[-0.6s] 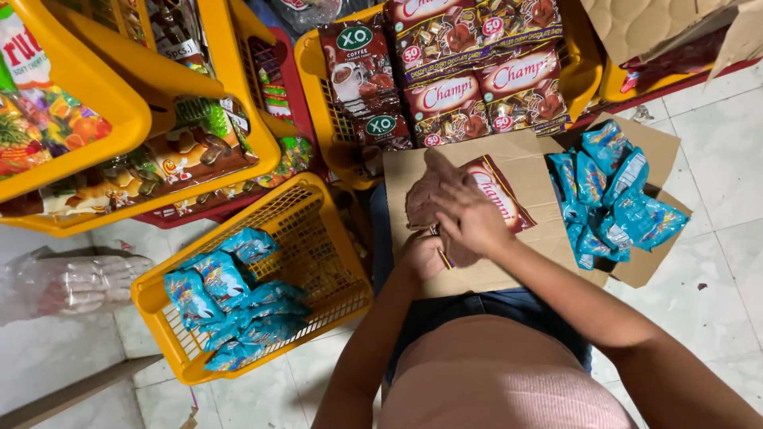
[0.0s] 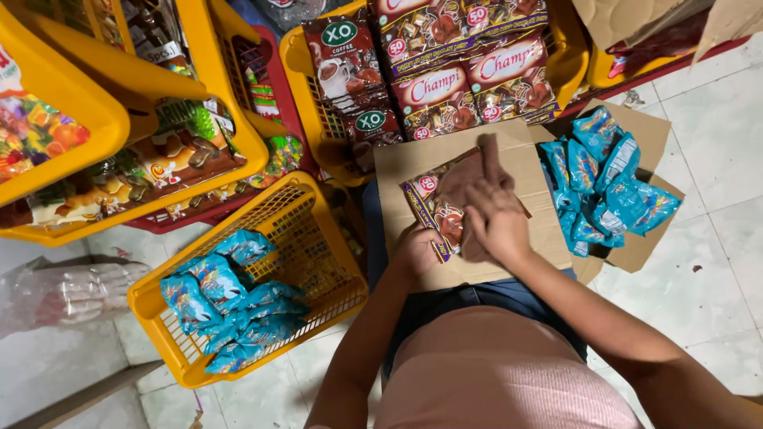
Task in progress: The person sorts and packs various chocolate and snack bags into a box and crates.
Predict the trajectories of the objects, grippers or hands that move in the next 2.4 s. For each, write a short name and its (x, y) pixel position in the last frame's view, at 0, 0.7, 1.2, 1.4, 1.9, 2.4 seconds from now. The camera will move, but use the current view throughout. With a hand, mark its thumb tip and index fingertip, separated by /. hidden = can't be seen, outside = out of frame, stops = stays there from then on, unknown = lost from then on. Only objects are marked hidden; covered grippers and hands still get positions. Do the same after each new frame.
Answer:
Champi chocolate candy bag: (459, 205) (457, 202) (458, 175) (485, 163) (469, 192) (460, 207)
brown cloth: (476, 186) (477, 177) (492, 228) (511, 222) (516, 239) (556, 178)
left hand: (438, 238)/(451, 215) (439, 234)/(449, 197) (436, 190)/(445, 174) (442, 192)/(421, 168) (458, 223)/(458, 206) (455, 239)/(459, 226)
right hand: (468, 208)/(469, 189) (467, 191)/(467, 168) (487, 212)/(488, 173) (511, 185)/(516, 161) (505, 196)/(487, 197) (552, 166)/(555, 151)

